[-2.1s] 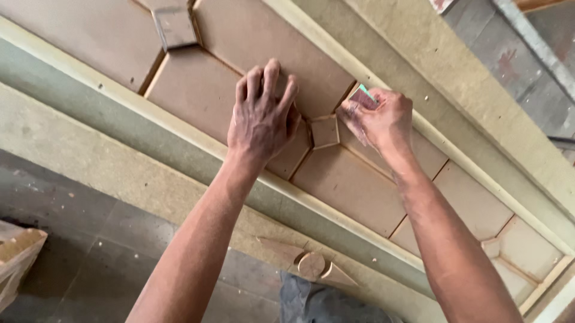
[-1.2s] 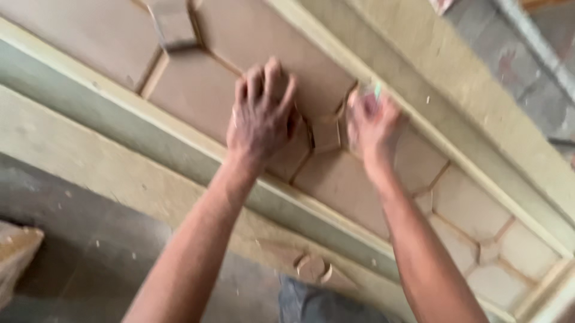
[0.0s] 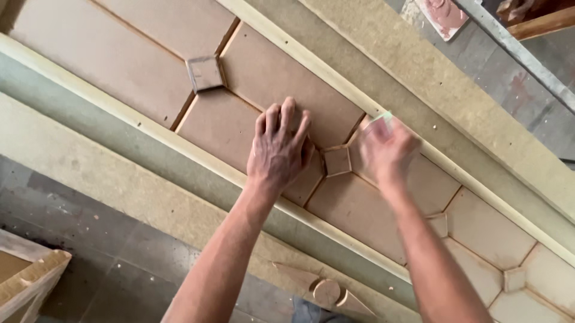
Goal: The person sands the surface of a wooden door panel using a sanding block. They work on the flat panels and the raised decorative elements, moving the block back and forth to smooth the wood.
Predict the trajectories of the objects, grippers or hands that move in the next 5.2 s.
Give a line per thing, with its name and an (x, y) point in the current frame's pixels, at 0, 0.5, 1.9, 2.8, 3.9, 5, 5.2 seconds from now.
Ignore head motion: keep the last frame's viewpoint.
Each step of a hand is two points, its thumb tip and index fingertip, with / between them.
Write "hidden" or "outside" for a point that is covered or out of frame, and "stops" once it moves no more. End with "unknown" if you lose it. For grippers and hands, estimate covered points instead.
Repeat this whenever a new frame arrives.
maroon sanding block with green edge: (380, 127) (371, 132) (392, 141) (324, 143) (353, 101) (356, 98) (355, 111)
left hand: (312, 139)/(308, 105) (310, 131)/(307, 101) (304, 130)/(299, 106) (315, 142)/(329, 114) (359, 103)/(352, 97) (360, 111)/(355, 100) (360, 120)/(354, 109)
right hand: (366, 119)/(369, 127) (361, 123)/(368, 136) (407, 132)/(403, 132) (420, 162)/(442, 148) (408, 146)/(418, 133) stops

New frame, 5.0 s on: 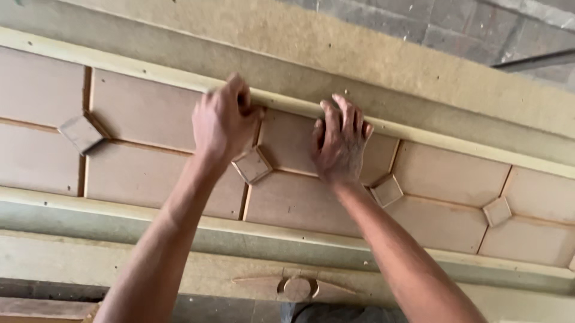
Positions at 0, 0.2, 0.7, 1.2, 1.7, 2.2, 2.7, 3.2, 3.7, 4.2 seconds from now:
maroon sanding block with green edge: (243, 101) (245, 116) (244, 127) (243, 138) (241, 135) (245, 127) (242, 109) (246, 96) (240, 128) (250, 103)
left hand: (256, 111)/(242, 105) (257, 120)/(240, 116) (255, 124)/(243, 119) (256, 133)/(241, 130) (252, 131)/(239, 130) (260, 119)/(242, 121) (260, 111)/(242, 109) (260, 101)/(242, 101) (258, 113)/(240, 114) (260, 105)/(245, 106)
right hand: (320, 123)/(325, 104) (321, 124)/(325, 104) (321, 121)/(325, 102) (319, 122)/(323, 103) (321, 122)/(325, 101) (320, 123)/(324, 102) (320, 122)/(324, 99) (320, 120)/(325, 98) (322, 117)/(326, 94) (325, 115)/(327, 92)

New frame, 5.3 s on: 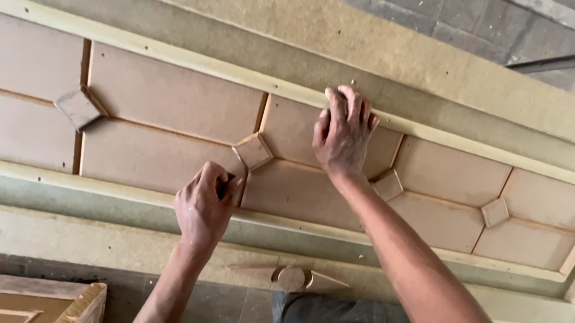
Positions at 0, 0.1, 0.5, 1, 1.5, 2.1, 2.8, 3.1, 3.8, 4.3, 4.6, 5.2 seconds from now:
maroon sanding block with green edge: (222, 187) (230, 190) hidden hidden hidden hidden (235, 187) (241, 168) (239, 189) hidden hidden hidden
left hand: (238, 179)/(221, 184) (240, 180)/(227, 186) (246, 180)/(246, 185) (237, 195)/(239, 198) (247, 184)/(243, 186) (242, 184)/(243, 191) (247, 182)/(231, 177) (252, 160)/(238, 163) (252, 175)/(245, 177) (259, 173)/(253, 176) (250, 164)/(251, 170) (247, 163)/(239, 169)
right hand: (324, 114)/(331, 90) (325, 113)/(330, 89) (326, 112)/(332, 88) (327, 115)/(333, 91) (328, 112)/(333, 89) (331, 110)/(336, 87) (331, 105)/(337, 81) (328, 102)/(333, 79) (332, 98)/(338, 73) (339, 95)/(344, 69) (336, 93)/(342, 68) (329, 94)/(334, 69)

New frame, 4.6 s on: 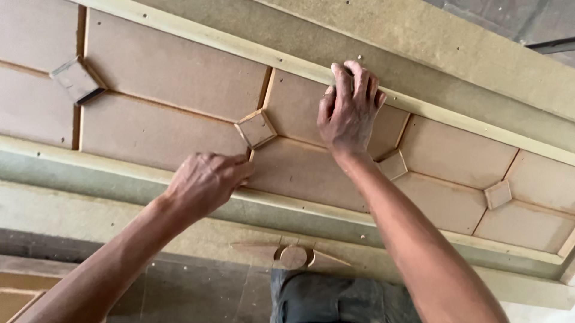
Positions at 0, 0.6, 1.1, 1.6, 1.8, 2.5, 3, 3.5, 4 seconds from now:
maroon sanding block with green edge: hidden hidden (232, 167) (235, 162) (236, 160) (246, 208) (323, 193) (316, 168) (309, 170)
left hand: (242, 165)/(244, 170) (239, 164)/(231, 169) (238, 161)/(230, 163) (238, 170)/(235, 175) (241, 156)/(236, 162) (248, 197)/(241, 187) (323, 216)/(321, 222) (170, 151)/(164, 156) (168, 146)/(162, 148)
right hand: (328, 93)/(334, 67) (321, 94)/(327, 68) (319, 98)/(324, 73) (323, 95)/(328, 68) (323, 95)/(328, 69) (321, 133)/(332, 95) (313, 189)/(313, 180) (299, 167)/(314, 168) (288, 172)/(304, 169)

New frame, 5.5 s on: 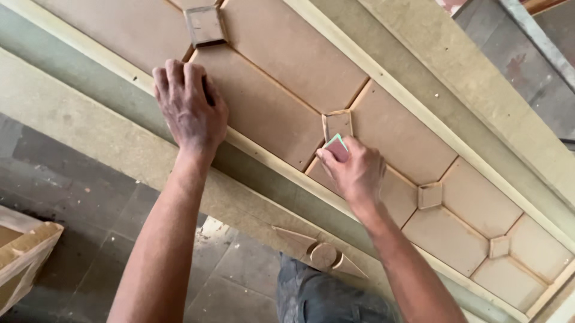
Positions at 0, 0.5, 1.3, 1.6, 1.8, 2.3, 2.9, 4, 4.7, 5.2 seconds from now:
maroon sanding block with green edge: (337, 149) (337, 159) (296, 96) (288, 97) (290, 108) (272, 98) (295, 116) (293, 108) (309, 112) (321, 99)
left hand: (207, 81)/(200, 77) (210, 80)/(204, 75) (208, 89)/(197, 80) (204, 84)/(194, 76) (208, 96)/(198, 89) (211, 99)/(200, 91) (212, 103)/(203, 94) (217, 103)/(206, 87) (218, 111)/(206, 98) (214, 110)/(203, 98)
right hand: (316, 162)/(332, 164) (315, 165)/(339, 159) (279, 88)/(298, 92) (291, 106)/(295, 97) (291, 108)/(294, 105) (280, 99)/(277, 95) (297, 117)/(292, 107) (301, 113)/(293, 104) (303, 120)/(309, 109) (308, 115)/(321, 93)

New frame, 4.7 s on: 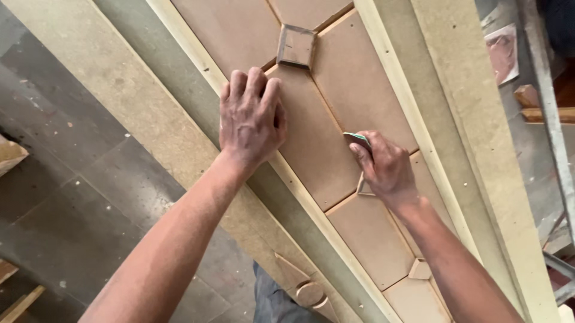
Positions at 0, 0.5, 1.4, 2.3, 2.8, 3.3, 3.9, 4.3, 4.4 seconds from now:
maroon sanding block with green edge: (358, 142) (379, 135) (334, 115) (330, 65) (331, 78) (339, 94) (370, 161) (371, 163) (368, 155)
right hand: (351, 147)/(358, 139) (363, 145)/(378, 128) (336, 114)/(338, 106) (311, 69)/(337, 69) (311, 79)/(335, 80) (324, 102)/(346, 97) (356, 160)/(373, 152) (356, 156)/(372, 154) (363, 158)/(380, 155)

